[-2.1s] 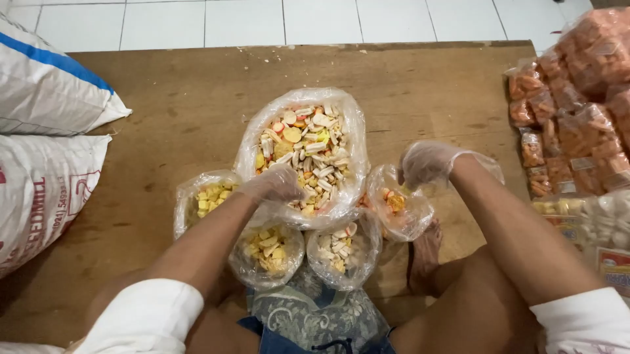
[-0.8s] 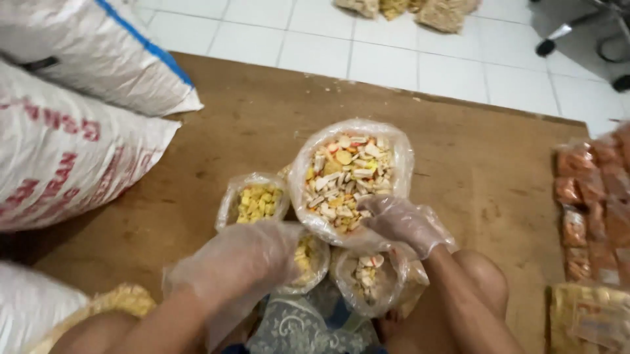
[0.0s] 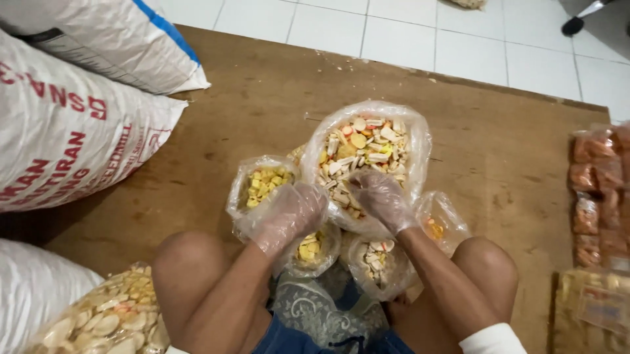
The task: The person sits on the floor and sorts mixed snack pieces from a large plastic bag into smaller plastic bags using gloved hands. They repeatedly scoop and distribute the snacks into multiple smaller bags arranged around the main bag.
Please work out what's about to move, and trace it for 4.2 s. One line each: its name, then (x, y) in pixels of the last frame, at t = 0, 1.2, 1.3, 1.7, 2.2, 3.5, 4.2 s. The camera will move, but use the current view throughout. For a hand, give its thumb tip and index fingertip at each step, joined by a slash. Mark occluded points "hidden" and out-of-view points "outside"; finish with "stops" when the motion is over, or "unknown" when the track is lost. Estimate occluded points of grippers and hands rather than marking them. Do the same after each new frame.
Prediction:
left hand: (312, 205)/(305, 208) (317, 212)/(308, 213) (321, 211)/(311, 212) (327, 203)/(325, 206) (334, 211)/(331, 202) (340, 197)/(335, 198) (340, 192)/(334, 191)
right hand: (342, 194)/(344, 189) (364, 211)/(357, 208) (363, 203)/(359, 198) (396, 244)/(388, 241) (388, 233)/(378, 228) (393, 231)/(393, 224) (397, 225)/(391, 216)

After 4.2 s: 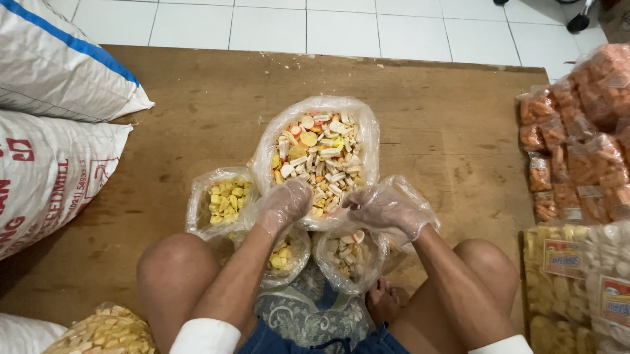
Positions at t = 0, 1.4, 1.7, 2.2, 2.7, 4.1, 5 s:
left hand: (300, 193)/(295, 193) (339, 206)/(346, 203) (301, 200)/(299, 206) (294, 198)/(294, 205) (344, 211)/(337, 215) (340, 249)/(327, 248) (291, 251)/(283, 257)
right hand: (350, 219)/(346, 211) (344, 203)/(341, 198) (365, 232)/(349, 225) (351, 216)/(344, 209) (355, 193)/(346, 181) (343, 196)/(338, 194) (289, 224)/(294, 220)

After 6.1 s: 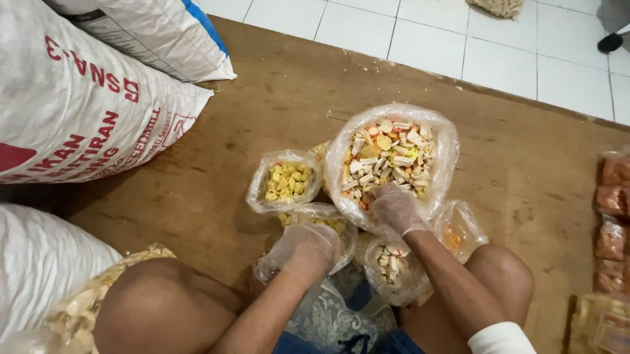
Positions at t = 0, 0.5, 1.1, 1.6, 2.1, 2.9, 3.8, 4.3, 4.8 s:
left hand: (316, 246)/(316, 254) (330, 243)/(328, 246) (338, 234)/(337, 231) (324, 219)/(324, 225) (338, 209)/(335, 217) (323, 224)/(319, 226) (329, 226)/(326, 229) (332, 217)/(330, 222) (359, 226)/(353, 229)
right hand: (375, 206)/(373, 209) (382, 202)/(383, 205) (388, 207)/(384, 214) (357, 209)/(367, 199) (362, 195)/(361, 196) (385, 210)/(386, 211) (374, 213)/(380, 211) (394, 238)/(402, 222) (382, 208)/(369, 202)

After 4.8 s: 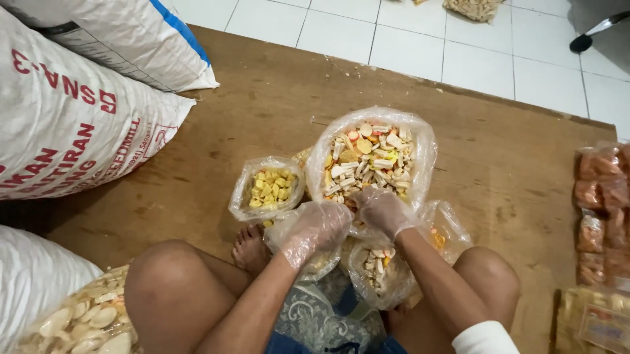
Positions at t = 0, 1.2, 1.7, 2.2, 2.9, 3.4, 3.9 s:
left hand: (342, 230)/(336, 233) (350, 201)/(349, 216) (329, 208)/(334, 220) (327, 217)/(326, 220) (344, 205)/(340, 208) (348, 209)/(345, 212) (376, 207)/(368, 201)
right hand: (364, 211)/(351, 206) (353, 193)/(351, 193) (348, 224)/(350, 216) (360, 222)/(367, 215) (397, 217)/(400, 214) (374, 199)/(378, 212) (372, 207)/(380, 210)

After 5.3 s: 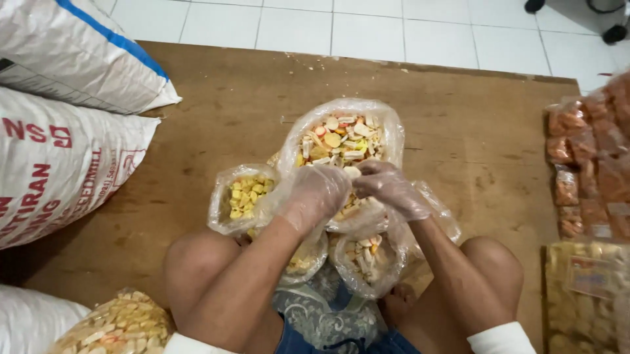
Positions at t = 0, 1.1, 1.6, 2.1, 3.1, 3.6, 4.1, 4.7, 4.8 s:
round white cracker: (351, 173) (384, 187) (380, 201) hidden hidden hidden hidden hidden hidden
left hand: (336, 187)/(332, 194) (375, 205)/(369, 211) (381, 211)/(365, 211) (316, 202)/(316, 205) (348, 187)/(346, 196) (332, 216)/(330, 214) (344, 189)/(343, 193) (391, 233)/(363, 227) (361, 229)/(346, 219)
right hand: (349, 183)/(349, 174) (389, 202)/(385, 197) (381, 216)/(380, 212) (370, 208)/(360, 198) (363, 186)/(351, 178) (369, 170)/(368, 159) (371, 170)/(368, 166) (378, 171)/(385, 168) (369, 168)/(374, 164)

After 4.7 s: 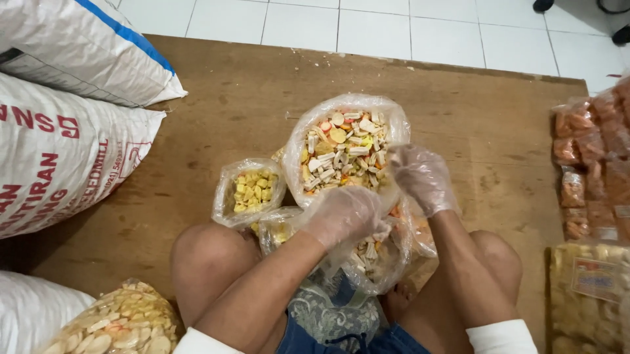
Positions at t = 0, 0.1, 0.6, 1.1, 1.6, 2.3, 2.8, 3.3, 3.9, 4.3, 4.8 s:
small pale snack piece: hidden hidden hidden hidden hidden hidden hidden hidden hidden (367, 172) (389, 155)
left hand: (398, 228)/(370, 222) (367, 224)/(352, 214) (328, 207)/(331, 203) (349, 180)/(350, 194) (374, 225)/(364, 224) (329, 194)/(327, 197) (326, 198)/(324, 199) (328, 196)/(328, 197) (330, 209)/(330, 206) (336, 182)/(336, 187) (384, 193)/(374, 197)
right hand: (385, 167)/(393, 163) (376, 164)/(381, 160) (383, 172)/(386, 172) (360, 177)/(359, 167) (386, 194)/(383, 190) (368, 204)/(365, 200) (356, 210)/(357, 207) (364, 211)/(362, 206) (364, 178)/(363, 172) (360, 185)/(362, 182) (379, 162)/(378, 166)

